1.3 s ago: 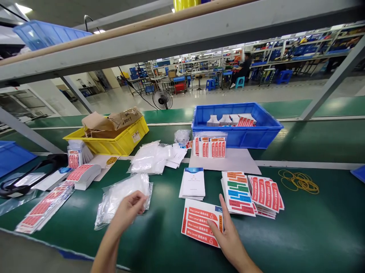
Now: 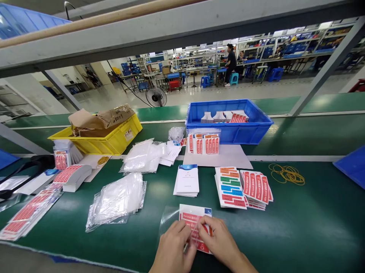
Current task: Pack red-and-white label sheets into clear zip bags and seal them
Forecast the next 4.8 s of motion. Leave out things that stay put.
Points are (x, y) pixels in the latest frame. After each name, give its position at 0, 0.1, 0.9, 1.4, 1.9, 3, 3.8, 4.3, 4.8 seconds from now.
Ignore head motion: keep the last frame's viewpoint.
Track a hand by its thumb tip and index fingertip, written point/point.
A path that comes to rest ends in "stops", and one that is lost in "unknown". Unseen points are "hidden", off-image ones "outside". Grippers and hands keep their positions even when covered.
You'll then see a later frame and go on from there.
red-and-white label sheet set: (196, 227) (196, 227) (232, 249) (243, 266) (242, 266) (223, 246) (198, 224) (197, 225) (205, 220)
clear zip bag: (173, 221) (174, 231) (186, 227) (190, 235) (190, 234) (195, 221) (192, 220) (201, 226) (204, 216)
left hand: (188, 237)/(189, 242) (189, 239)/(190, 245) (204, 232)/(203, 240) (213, 239)/(212, 248) (215, 241)/(215, 249) (215, 240)/(214, 247) (203, 235)/(205, 241) (199, 217)/(200, 203) (194, 198)/(192, 202)
right hand: (198, 227)/(198, 235) (198, 227)/(199, 236) (240, 248)/(230, 242) (251, 263)/(241, 261) (251, 263)/(241, 263) (233, 260)/(228, 228) (209, 244)/(210, 237) (203, 219)/(207, 222) (212, 202)/(212, 206)

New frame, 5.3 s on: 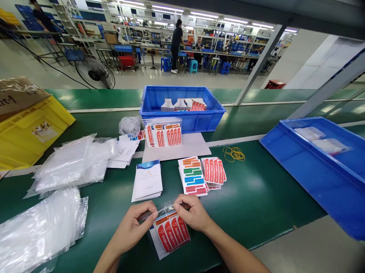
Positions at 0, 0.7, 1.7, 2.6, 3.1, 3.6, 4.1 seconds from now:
red-and-white label sheet set: (171, 232) (168, 242) (164, 225) (157, 196) (167, 136) stops
clear zip bag: (169, 228) (168, 238) (163, 222) (156, 194) (167, 133) stops
left hand: (158, 213)/(155, 222) (163, 216)/(162, 222) (143, 211)/(143, 217) (111, 208)/(112, 198) (111, 191)/(115, 185) (120, 190)/(124, 187) (121, 190)/(125, 187)
right hand: (175, 207)/(175, 212) (168, 217)/(165, 217) (175, 213)/(173, 208) (155, 192)/(158, 195) (137, 203)/(139, 170) (142, 202)/(139, 191) (143, 206)/(145, 201)

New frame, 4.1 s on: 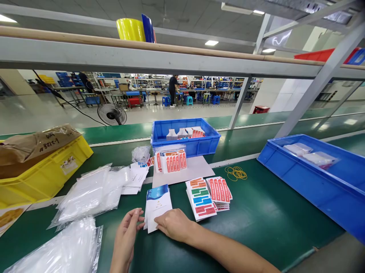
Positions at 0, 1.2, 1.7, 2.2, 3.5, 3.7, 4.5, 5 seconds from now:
white-and-blue booklet: (159, 207) (165, 219) (181, 214) (182, 221) (185, 220) (187, 222) (184, 244) (197, 252)
multicolored label sheet: (201, 197) (201, 197) (172, 220) (171, 224) (174, 223) (176, 225) (181, 213) hidden
red-and-white label sheet: (218, 190) (218, 190) (218, 190) (218, 186) (219, 185) (223, 186) (178, 233) (184, 238)
multicolored label sheet: hidden hidden (202, 196) (202, 196) (202, 196) (202, 196) (195, 199) (189, 202)
left hand: (140, 211)/(141, 210) (157, 218)/(157, 210) (170, 224)/(168, 213) (169, 226)/(164, 216) (175, 224)/(167, 216) (172, 222)/(166, 216) (182, 243)/(178, 220) (186, 238)/(182, 218)
right hand: (157, 231)/(158, 225) (209, 217)/(202, 203) (178, 256)/(174, 229) (226, 202)/(219, 183) (223, 176)/(225, 177) (224, 174)/(226, 177) (183, 217)/(178, 210) (189, 185)/(187, 188)

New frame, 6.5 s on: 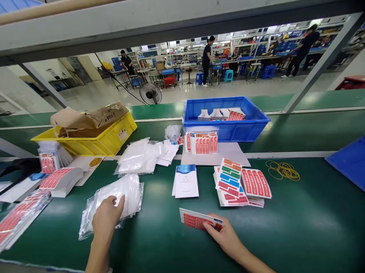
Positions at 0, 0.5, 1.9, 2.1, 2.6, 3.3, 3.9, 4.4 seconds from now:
red-and-white label sheet: (200, 221) (202, 230) (191, 234) (191, 234) (191, 234) (229, 238) (249, 272) outside
clear zip bag: (114, 202) (114, 201) (180, 223) (180, 226) (172, 243) (190, 228) (192, 245) (197, 241)
left hand: (125, 197)/(118, 201) (126, 197)/(122, 202) (194, 235)/(195, 241) (191, 236)/(190, 244) (190, 248)/(190, 255) (194, 231)/(193, 242) (218, 253)/(217, 262) (221, 251)/(222, 259)
right hand: (204, 221)/(201, 224) (209, 224)/(212, 203) (195, 233)/(195, 242) (195, 235)/(196, 246) (198, 232)/(199, 241) (239, 242)/(228, 232) (259, 272)/(245, 258) (257, 271)/(243, 258)

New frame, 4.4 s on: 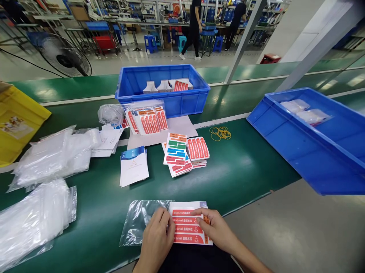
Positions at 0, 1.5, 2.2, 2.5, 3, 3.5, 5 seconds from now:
red-and-white label sheet: (190, 224) (148, 223) (143, 203) (147, 206) (146, 217) (149, 209) (158, 218)
clear zip bag: (145, 221) (153, 222) (144, 201) (147, 203) (147, 214) (149, 207) (154, 217)
left hand: (170, 218)/(171, 223) (154, 212)/(152, 203) (135, 189)/(135, 197) (139, 192)/(139, 199) (146, 194)/(146, 201) (136, 194)/(135, 199) (125, 188)/(121, 196)
right hand: (195, 218)/(188, 213) (155, 210)/(161, 211) (156, 182)/(158, 188) (157, 188)/(156, 190) (152, 194)/(151, 197) (156, 186)/(157, 188) (149, 201)/(151, 203)

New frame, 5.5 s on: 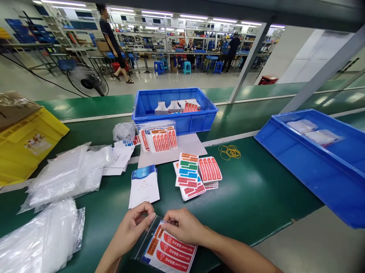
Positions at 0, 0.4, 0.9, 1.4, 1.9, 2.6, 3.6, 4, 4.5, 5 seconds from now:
red-and-white label sheet: (172, 249) (173, 250) (172, 249) (173, 250) (173, 249) (173, 249) (172, 246) (170, 243) (160, 205) (161, 142)
clear zip bag: (168, 247) (168, 247) (168, 247) (168, 248) (169, 247) (168, 246) (168, 243) (167, 239) (159, 202) (160, 139)
left hand: (152, 214)/(149, 221) (159, 216)/(155, 220) (148, 210)/(146, 214) (149, 215)/(147, 220) (149, 214)/(148, 218) (153, 216)/(153, 218) (156, 216)/(154, 223) (153, 216)/(151, 223) (123, 206)/(126, 205) (114, 200)/(118, 200)
right hand: (162, 227)/(165, 229) (162, 226)/(166, 228) (163, 225)/(166, 227) (163, 227)/(166, 229) (163, 226)/(166, 228) (163, 226)/(165, 228) (164, 220)/(166, 224) (166, 214)/(168, 219) (166, 179)/(166, 181) (158, 147)/(150, 134)

